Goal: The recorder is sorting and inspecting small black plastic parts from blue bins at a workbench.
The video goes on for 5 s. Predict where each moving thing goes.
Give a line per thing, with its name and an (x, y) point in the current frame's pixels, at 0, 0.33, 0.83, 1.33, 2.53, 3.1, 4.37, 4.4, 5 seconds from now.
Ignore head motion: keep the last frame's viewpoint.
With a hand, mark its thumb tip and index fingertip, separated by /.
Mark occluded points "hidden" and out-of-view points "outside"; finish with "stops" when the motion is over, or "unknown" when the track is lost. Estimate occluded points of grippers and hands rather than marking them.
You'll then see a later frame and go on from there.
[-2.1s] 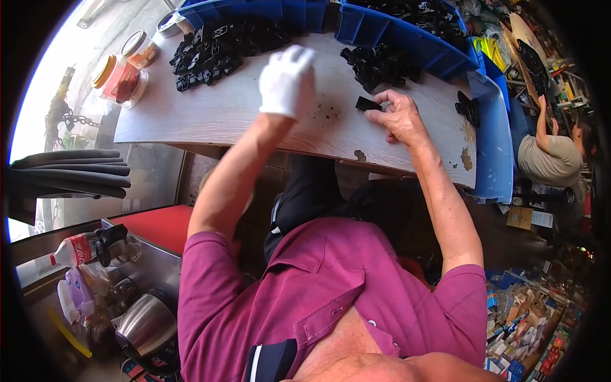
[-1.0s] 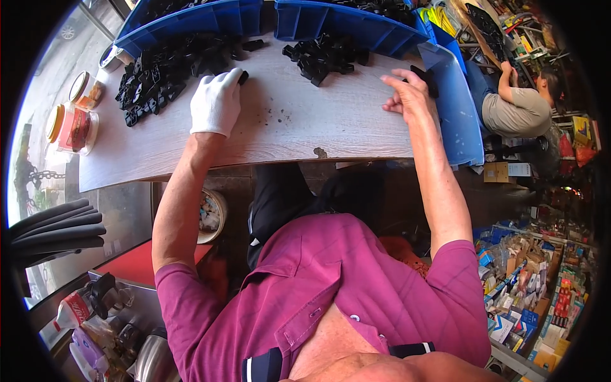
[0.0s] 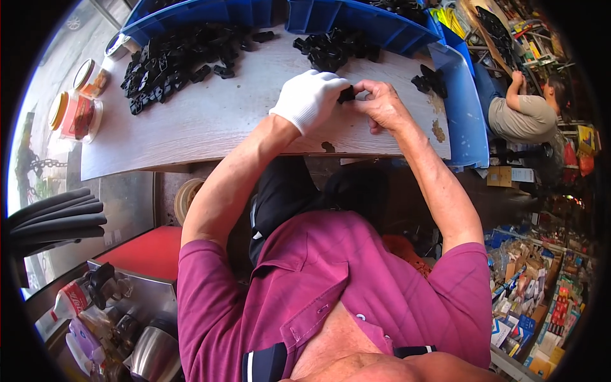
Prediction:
black plastic shell: (344, 95) (344, 97) (347, 100) (395, 73) hidden hidden hidden hidden hidden
black plastic insert: (351, 93) (352, 95) (352, 99) (399, 77) hidden hidden hidden hidden hidden
black plastic shell: (223, 72) (223, 72) (223, 72) hidden (281, 86) (284, 86) (367, 91) stops
black plastic insert: hidden hidden hidden hidden (367, 67) (365, 74) (373, 90) stops
left hand: (336, 92)/(346, 85) (337, 95)/(348, 88) (331, 110)/(345, 97) (217, 81)/(224, 65) (272, 94)/(269, 95) (275, 93)/(280, 83) (352, 97)/(362, 87) (351, 97)/(361, 87) (348, 101)/(360, 87)
right hand: (346, 104)/(350, 97) (348, 106)/(350, 99) (352, 108)/(350, 99) (395, 79)/(400, 82) (377, 69)/(380, 70) (369, 75)/(370, 71) (358, 95)/(357, 87) (359, 96)/(358, 88) (366, 98)/(356, 84)

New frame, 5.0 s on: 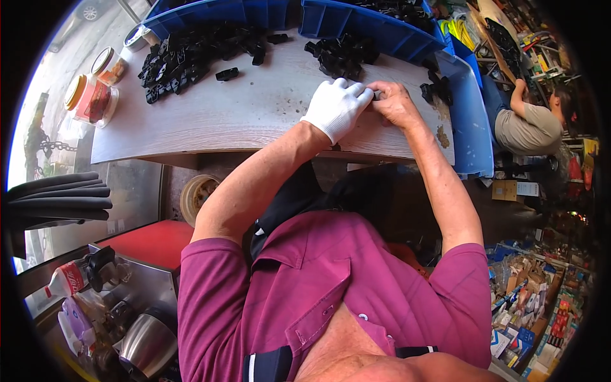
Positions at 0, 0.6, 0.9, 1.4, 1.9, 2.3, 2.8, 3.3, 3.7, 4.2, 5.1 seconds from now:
black plastic shell: (226, 74) (226, 74) (226, 74) (251, 68) (266, 74) (279, 78) (301, 85) (331, 77) (333, 96) (328, 95) hidden
black plastic insert: hidden hidden hidden hidden hidden (360, 74) (361, 73) (338, 83) (338, 95) (336, 97) hidden
left hand: (357, 104)/(369, 91) (350, 110)/(361, 98) (310, 90)/(312, 71) (253, 79)/(253, 75) (262, 86)/(271, 74) (269, 73)/(262, 66) (295, 90)/(296, 81) (325, 80)/(328, 68) (323, 102)/(333, 92) (285, 83)/(304, 66) (280, 82)/(289, 74)
right hand: (374, 103)/(365, 89) (363, 105)/(360, 95) (370, 101)/(375, 95) (425, 78)/(430, 83) (352, 66)/(362, 72) (354, 69)/(363, 72) (358, 73)/(366, 77) (333, 90)/(333, 85) (329, 104)/(328, 91) (329, 103)/(333, 93) (390, 65)/(402, 61)

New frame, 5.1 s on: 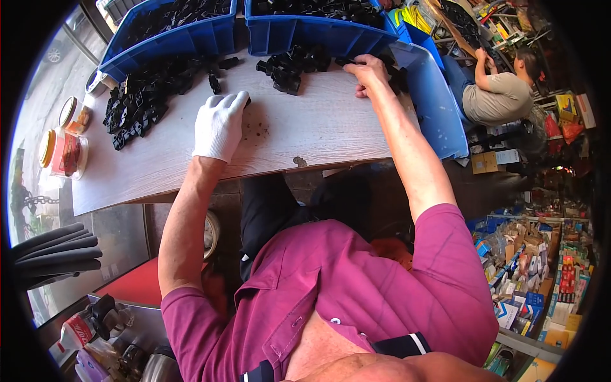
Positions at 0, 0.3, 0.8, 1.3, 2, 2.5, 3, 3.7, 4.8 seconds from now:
black plastic clip: (346, 62) (365, 66) hidden hidden hidden hidden hidden hidden hidden
black plastic shell: (246, 101) (244, 101) (246, 100) (245, 101) (301, 100) (320, 105) (320, 106) hidden hidden
black plastic insert: hidden hidden (339, 60) (329, 81) (316, 101) (327, 102) (325, 104) hidden hidden
black plastic shell: (215, 84) (215, 84) (215, 84) (215, 84) (215, 84) (215, 84) (215, 84) hidden (244, 102)
left hand: (237, 107)/(244, 98) (240, 107)/(242, 98) (241, 106)/(243, 98) (238, 107)/(242, 96) (291, 104)/(298, 91) (307, 115)/(318, 101) (307, 121)/(315, 102) (221, 100)/(228, 82) (243, 109)/(242, 92)
right hand: (344, 67)/(357, 60) (360, 72)/(368, 74) (326, 62)/(333, 51) (331, 76)/(339, 81) (316, 109)/(317, 98) (319, 112)/(315, 101) (319, 113)/(315, 102) (384, 80)/(389, 82) (297, 84)/(308, 86)

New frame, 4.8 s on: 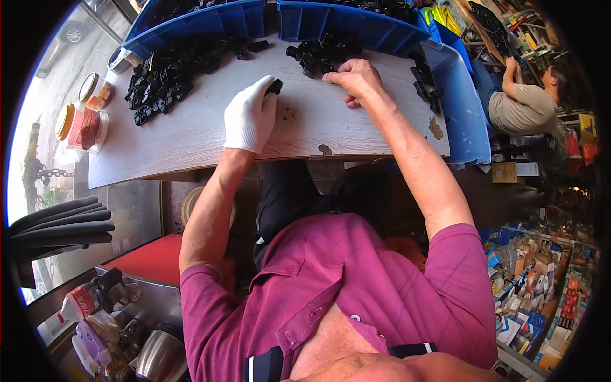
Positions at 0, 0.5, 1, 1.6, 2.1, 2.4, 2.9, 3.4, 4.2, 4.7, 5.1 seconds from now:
black plastic shell: (274, 87) (319, 80) (320, 88) (325, 93) (322, 93) (360, 76) hidden hidden hidden hidden hidden
black plastic insert: (329, 71) (328, 83) (327, 87) (330, 92) (330, 92) (364, 79) hidden hidden hidden hidden hidden
black plastic shell: (258, 46) (258, 46) (258, 46) (258, 46) (258, 46) (264, 55) (274, 70) (296, 79) (334, 96) (340, 94) (340, 94)
black plastic insert: hidden hidden hidden hidden hidden hidden hidden (356, 47) (341, 94) stops
left hand: (272, 94)/(272, 77) (311, 83)/(312, 70) (313, 91)/(321, 79) (313, 98)/(325, 86) (307, 92)/(319, 80) (259, 52)/(265, 43) (268, 71)/(279, 61) (268, 84)/(284, 72) (323, 96)/(336, 86) (328, 96)/(342, 87) (327, 104)/(340, 90)
right hand: (329, 74)/(339, 77) (319, 92)/(322, 90) (320, 99)/(318, 86) (321, 102)/(317, 89) (321, 99)/(321, 88) (355, 81)/(364, 78) (372, 64)/(376, 45) (347, 55)/(350, 39) (342, 103)/(344, 95) (344, 101)/(344, 94) (344, 100)/(339, 91)

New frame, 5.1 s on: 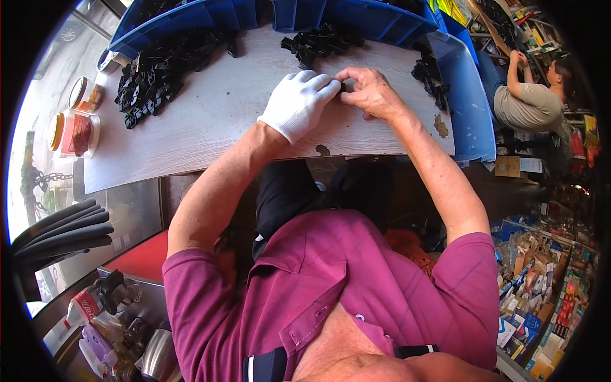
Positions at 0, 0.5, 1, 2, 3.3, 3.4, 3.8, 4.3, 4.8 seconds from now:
black plastic shell: (339, 88) (379, 62) hidden hidden hidden hidden hidden hidden hidden
black plastic insert: (344, 87) (384, 67) hidden hidden hidden hidden hidden hidden hidden
black plastic shell: (232, 49) (248, 60) (262, 70) (301, 67) (325, 81) (325, 80) (326, 84) (329, 85) (321, 87)
black plastic insert: hidden hidden hidden (345, 64) (333, 78) (332, 77) (333, 82) (333, 84) (327, 85)
left hand: (325, 97)/(339, 83) (237, 60)/(245, 48) (249, 72)/(261, 61) (299, 74)/(296, 57) (316, 82)/(326, 73) (316, 82)/(325, 73) (318, 86)/(327, 77) (310, 95)/(325, 81) (309, 100)/(317, 87)
right hand: (344, 93)/(338, 83) (378, 70)/(385, 68) (373, 50)/(380, 43) (345, 71)/(347, 70) (327, 89)/(327, 75) (328, 89)/(327, 76) (330, 94)/(326, 80) (330, 95)/(325, 81) (324, 94)/(321, 81)

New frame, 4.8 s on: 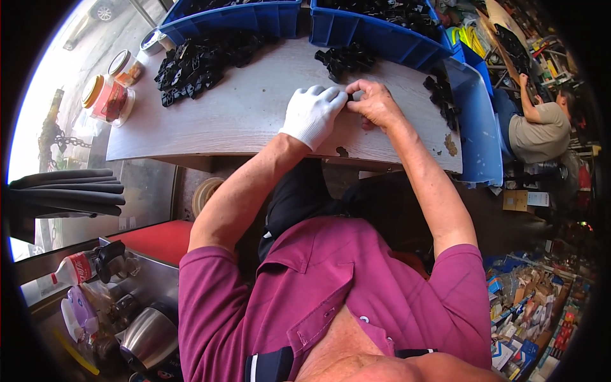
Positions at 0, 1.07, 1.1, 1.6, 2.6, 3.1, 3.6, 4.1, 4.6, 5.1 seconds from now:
black plastic shell: hidden hidden hidden (299, 78) (361, 91) (354, 92) (355, 101) (368, 91) hidden hidden
black plastic insert: hidden hidden hidden (375, 66) (369, 92) (359, 95) (361, 100) (376, 95) hidden hidden
left hand: (334, 108)/(342, 97) (281, 84)/(289, 77) (285, 86)/(293, 79) (294, 83)/(297, 75) (353, 92)/(361, 81) (349, 94)/(355, 84) (346, 104)/(356, 95) (268, 62)/(274, 46) (269, 72)/(281, 57) (257, 59)/(259, 49)
right hand: (348, 105)/(346, 94) (418, 81)/(424, 82) (411, 79)/(417, 78) (371, 69)/(381, 69) (359, 101)/(363, 85) (360, 105)/(358, 90) (359, 108)/(358, 98) (371, 97)/(378, 95) (417, 82)/(424, 83) (377, 75)/(386, 72)

